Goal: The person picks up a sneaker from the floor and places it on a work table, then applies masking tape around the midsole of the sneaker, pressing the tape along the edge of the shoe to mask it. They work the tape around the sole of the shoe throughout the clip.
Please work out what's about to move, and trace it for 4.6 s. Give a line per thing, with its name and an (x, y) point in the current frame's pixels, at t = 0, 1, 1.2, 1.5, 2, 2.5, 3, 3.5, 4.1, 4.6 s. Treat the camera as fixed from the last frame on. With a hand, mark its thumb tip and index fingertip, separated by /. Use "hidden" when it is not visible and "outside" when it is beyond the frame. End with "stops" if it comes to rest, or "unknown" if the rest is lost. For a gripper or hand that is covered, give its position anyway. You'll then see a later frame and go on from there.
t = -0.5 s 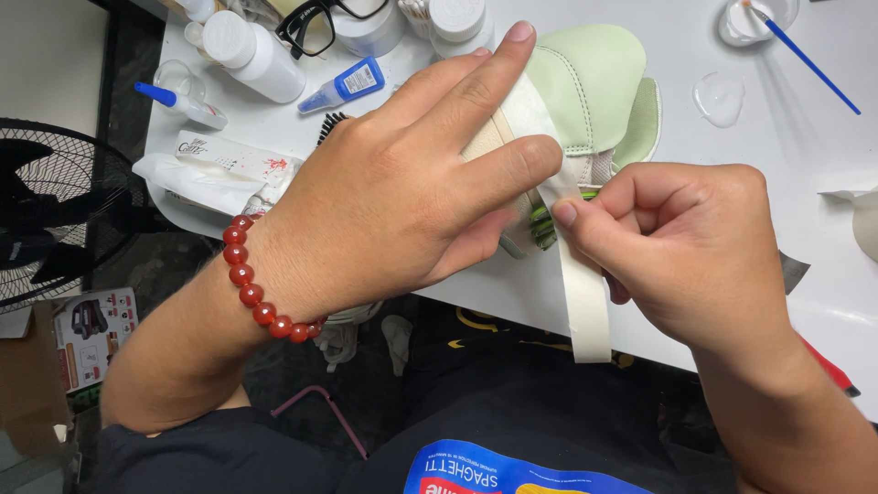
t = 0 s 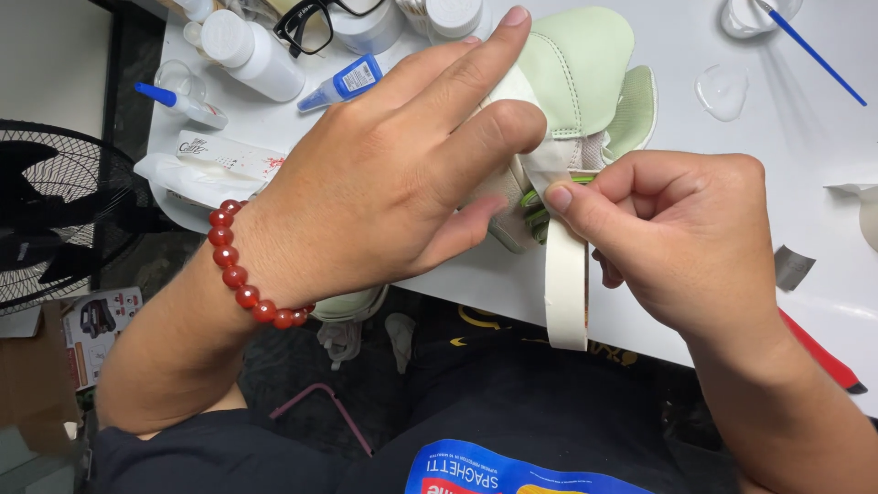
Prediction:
pale green sneaker: (556, 117) (564, 120) (568, 131) (566, 134) (556, 135) (558, 126) (552, 114) (556, 112) (561, 107) (564, 112)
narrow masking tape roll: (567, 281) (566, 289) (569, 291) (564, 287) (569, 279) (573, 270) (567, 246) (587, 237) (588, 224) (585, 233)
left hand: (492, 203)/(517, 132) (509, 204)/(550, 159) (532, 209)/(571, 103) (543, 182)/(586, 36) (528, 176)/outside (548, 172)/outside (536, 135)/outside (534, 139)/outside (536, 124)/(577, 24) (535, 120)/(581, 33)
right hand: (558, 191)/(570, 216) (566, 196)/(579, 229) (565, 200)/(575, 229) (555, 205)/(566, 234) (556, 200)/(562, 219) (572, 189)/(566, 206) (533, 324)/(575, 251) (579, 302)/(597, 256) (582, 291)/(608, 246) (575, 305)/(626, 244)

